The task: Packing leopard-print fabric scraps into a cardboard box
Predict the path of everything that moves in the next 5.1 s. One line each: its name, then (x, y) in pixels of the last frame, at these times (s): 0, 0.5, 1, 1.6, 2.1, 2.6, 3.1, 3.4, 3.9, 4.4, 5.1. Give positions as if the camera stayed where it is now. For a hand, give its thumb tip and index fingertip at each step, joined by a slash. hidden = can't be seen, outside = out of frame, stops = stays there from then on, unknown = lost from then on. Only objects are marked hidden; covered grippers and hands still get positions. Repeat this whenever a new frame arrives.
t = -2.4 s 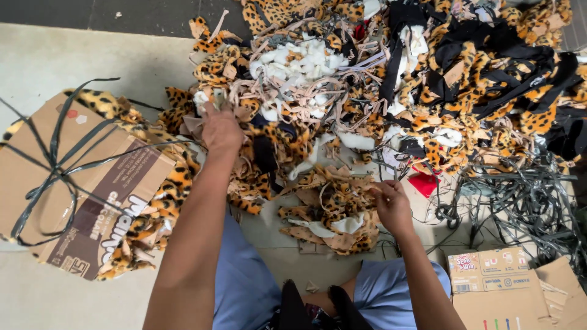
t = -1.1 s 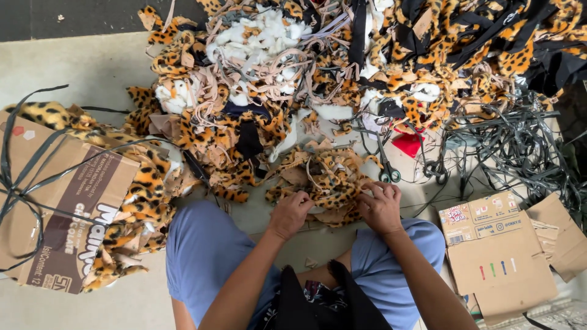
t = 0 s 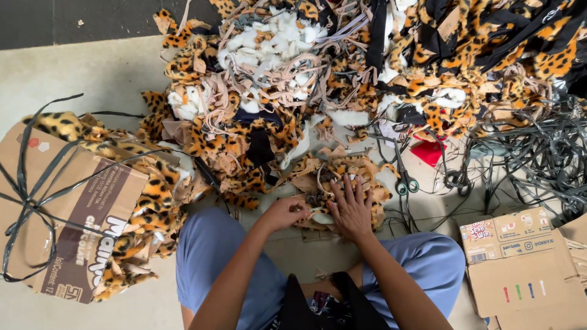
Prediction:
leopard-print fabric scrap: hidden hidden hidden (313, 188) (301, 177) (305, 173) (342, 173) (347, 187) (336, 182) (326, 178) hidden
left hand: (309, 214)/(308, 214) (304, 211)/(302, 212) (294, 162)/(291, 160) (316, 183)/(323, 191) (276, 186)/(277, 171) (293, 165)/(291, 159) (336, 173)/(331, 148) (338, 186)/(335, 180) (321, 177)/(322, 172) (316, 176)/(315, 170) (279, 170)/(282, 167)
right hand: (328, 202)/(331, 181) (328, 201)/(332, 180) (327, 203)/(332, 182) (332, 196)/(339, 172) (333, 175)/(330, 175) (342, 175)/(351, 158) (353, 186)/(354, 182) (359, 187)/(361, 187) (348, 183)/(353, 182) (325, 191)/(324, 170) (311, 185)/(321, 155)

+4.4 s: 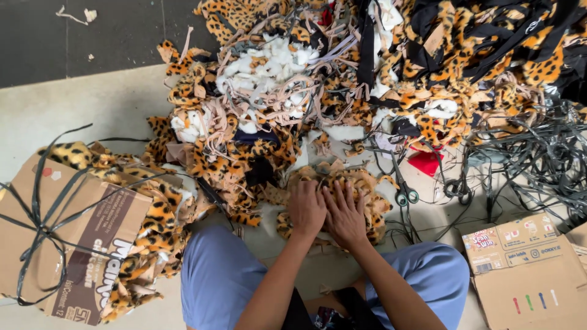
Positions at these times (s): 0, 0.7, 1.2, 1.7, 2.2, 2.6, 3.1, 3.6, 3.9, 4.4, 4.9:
leopard-print fabric scrap: hidden (278, 196) (318, 202) (339, 197) (337, 191) stops
left hand: (316, 191)/(315, 185) (279, 186)/(282, 184) (318, 205)/(315, 195) (326, 213)/(326, 208) (309, 196)/(310, 193) (307, 203)/(308, 202) (305, 190)/(309, 176) (326, 196)/(329, 181) (348, 216)/(352, 204) (334, 193)/(339, 183) (326, 184)/(324, 180)
right hand: (325, 205)/(323, 185) (310, 201)/(319, 171) (325, 201)/(318, 202) (358, 203)/(364, 208) (322, 214)/(323, 194) (323, 214)/(323, 193) (321, 213)/(317, 196) (329, 211)/(324, 201) (387, 185)/(387, 175) (378, 187)/(375, 176) (351, 184)/(350, 177)

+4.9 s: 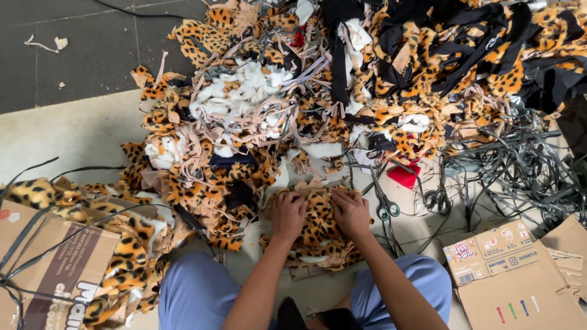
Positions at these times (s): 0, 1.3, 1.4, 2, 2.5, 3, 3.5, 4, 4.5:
black fabric scrap: (239, 195) (237, 197) (224, 195) (193, 136) stops
long leopard-print fabric strip: hidden hidden hidden (219, 201) (215, 196) (256, 205) (319, 203) (328, 192) (326, 192)
left hand: (307, 202)/(304, 198) (236, 191)/(228, 193) (217, 189)/(214, 191) (204, 196)/(190, 191) (208, 209)/(200, 210) (217, 220)/(215, 212) (274, 209)/(280, 206) (290, 195)/(294, 199) (293, 207)/(298, 204)
right hand: (331, 201)/(330, 193) (256, 203)/(247, 184) (243, 205)/(236, 177) (217, 216)/(218, 198) (227, 194)/(226, 194) (297, 202)/(289, 192) (359, 197)/(357, 190) (363, 187)/(362, 180) (359, 191)/(358, 183)

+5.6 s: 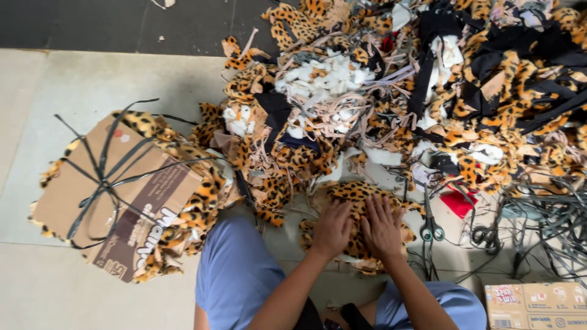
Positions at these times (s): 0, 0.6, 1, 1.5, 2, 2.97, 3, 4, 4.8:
leopard-print fabric scrap: hidden (274, 184) (278, 197) (343, 215) (357, 198) (354, 198) (354, 198) (365, 200) (365, 200)
left hand: (350, 220)/(349, 204) (273, 186)/(266, 185) (277, 192)/(267, 187) (336, 212)/(332, 205) (334, 198)/(333, 197) (328, 200)/(333, 198) (327, 201)/(333, 198) (280, 204)/(280, 199) (279, 195)/(273, 187)
right hand: (361, 216)/(366, 197) (284, 207)/(281, 192) (285, 194)/(293, 179) (358, 223)/(360, 214) (380, 212)/(386, 199) (381, 209)/(380, 203) (382, 209)/(381, 202) (327, 217)/(327, 205) (296, 211)/(293, 209)

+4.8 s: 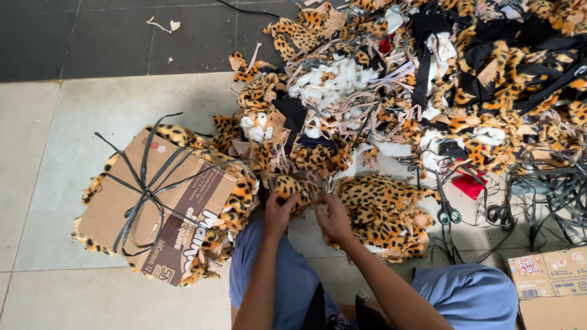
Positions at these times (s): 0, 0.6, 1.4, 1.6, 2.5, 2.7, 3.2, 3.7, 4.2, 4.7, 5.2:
black fabric scrap: (291, 115) (291, 115) (291, 115) (291, 115) (291, 115) (291, 115) (291, 115) (291, 115) (291, 115) (322, 118) hidden
wide leopard-print fabric scrap: (292, 189) (311, 177) (327, 194) (332, 198) (395, 204) (394, 204) (395, 202) (388, 198) stops
left hand: (300, 193)/(293, 187) (320, 195)/(309, 167) (312, 187)/(312, 180) (319, 184)/(323, 180) (379, 205)/(375, 201) (380, 207)/(375, 203) (382, 209)/(381, 208) (380, 213)/(383, 209) (298, 169)/(290, 169) (315, 139)/(314, 124) (306, 176)/(294, 173)
right hand: (317, 208)/(314, 206) (322, 182)/(320, 176) (335, 188)/(337, 175) (344, 196)/(344, 189) (431, 207)/(432, 204) (429, 208)/(431, 205) (419, 208)/(427, 194) (383, 218)/(385, 199) (336, 201)/(331, 186) (325, 156)/(321, 138) (315, 175)/(311, 155)

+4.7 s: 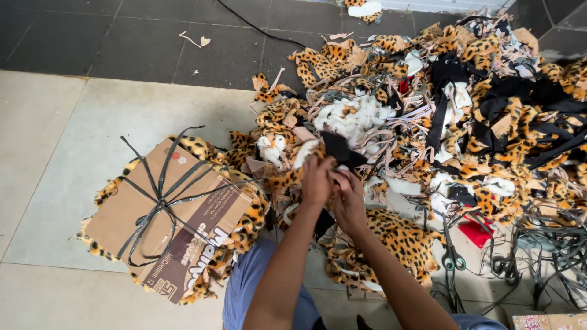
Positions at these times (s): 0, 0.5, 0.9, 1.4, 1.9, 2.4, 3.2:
small leopard-print fabric scrap: hidden (309, 204) (309, 216) (308, 215) (323, 245) (374, 259) (373, 253)
small black fabric scrap: (324, 223) (324, 223) (326, 201) (335, 218) (354, 226) stops
left hand: (330, 168)/(330, 154) (316, 204)/(304, 199) (297, 200)/(295, 197) (305, 215)/(301, 215) (313, 255)/(315, 246) (367, 258)/(362, 246) (354, 250)/(360, 246)
right hand: (339, 188)/(339, 170) (326, 204)/(323, 184) (337, 218)/(337, 191) (342, 237)/(336, 231) (337, 233)/(328, 228) (384, 252)/(390, 250) (389, 254)/(394, 253)

